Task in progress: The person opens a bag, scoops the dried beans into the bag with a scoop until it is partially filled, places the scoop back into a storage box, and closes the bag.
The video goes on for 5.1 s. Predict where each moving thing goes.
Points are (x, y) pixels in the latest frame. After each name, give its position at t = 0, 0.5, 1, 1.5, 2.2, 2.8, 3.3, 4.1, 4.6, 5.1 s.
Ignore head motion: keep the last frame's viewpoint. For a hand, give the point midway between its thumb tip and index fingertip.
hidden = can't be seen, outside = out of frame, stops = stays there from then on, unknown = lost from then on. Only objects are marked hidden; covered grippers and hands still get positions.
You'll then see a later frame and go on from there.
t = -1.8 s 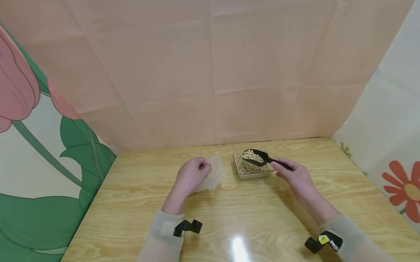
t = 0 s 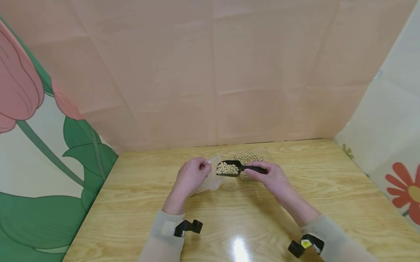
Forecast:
black plastic scoop: (237, 168) (235, 168) (235, 169) (233, 169) (247, 160) (269, 154) (278, 155) (278, 158) (273, 161) (269, 163)
right hand: (253, 167) (250, 168) (248, 169) (246, 169) (263, 161) (284, 155) (292, 155) (291, 156) (285, 159) (282, 161)

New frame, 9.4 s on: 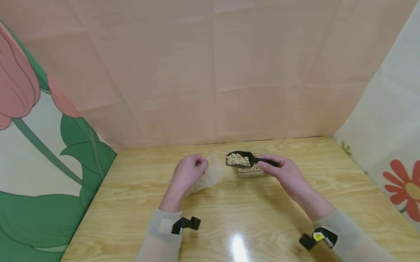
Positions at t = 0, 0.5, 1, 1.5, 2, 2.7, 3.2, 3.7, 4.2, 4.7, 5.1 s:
black plastic scoop: (248, 160) (237, 163) (230, 166) (229, 166) (229, 168) (237, 160) (261, 152) (273, 150) (278, 150) (275, 150) (273, 151)
right hand: (266, 161) (254, 163) (245, 166) (243, 166) (241, 169) (252, 162) (276, 153) (287, 150) (290, 149) (287, 148) (285, 150)

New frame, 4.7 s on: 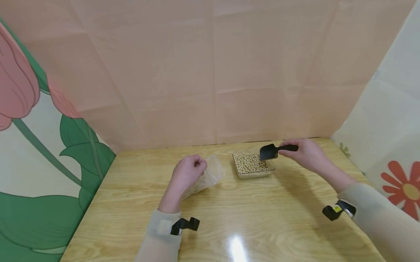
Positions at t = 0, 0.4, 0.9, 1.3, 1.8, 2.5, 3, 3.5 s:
black plastic scoop: (274, 151) (272, 152) (268, 154) (267, 156) (265, 159) (264, 160) (262, 160) (260, 160)
right hand: (286, 149) (284, 150) (279, 153) (278, 155) (278, 157) (276, 159) (275, 160) (272, 160)

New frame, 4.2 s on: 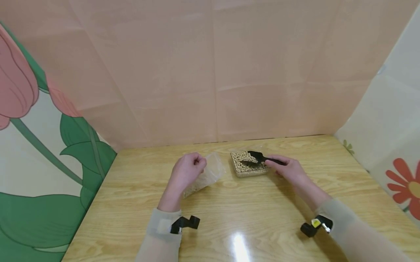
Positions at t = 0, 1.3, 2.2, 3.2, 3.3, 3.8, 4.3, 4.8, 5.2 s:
black plastic scoop: (259, 159) (259, 154) (238, 161) (232, 163) (232, 164) (231, 165) (234, 163) (254, 155) (265, 153)
right hand: (274, 159) (276, 157) (255, 161) (246, 164) (246, 164) (245, 166) (248, 164) (269, 155) (279, 153)

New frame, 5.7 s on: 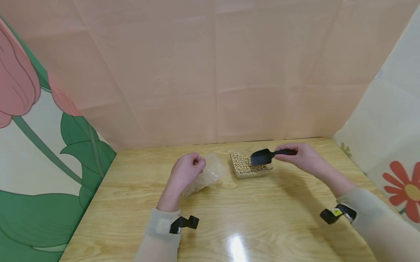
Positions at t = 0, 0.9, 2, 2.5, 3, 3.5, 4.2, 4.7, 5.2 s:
black plastic scoop: (268, 156) (265, 161) (261, 163) (259, 164) (258, 164) (258, 164) (259, 163) stops
right hand: (283, 154) (277, 158) (274, 163) (271, 164) (270, 164) (272, 163) (274, 163) stops

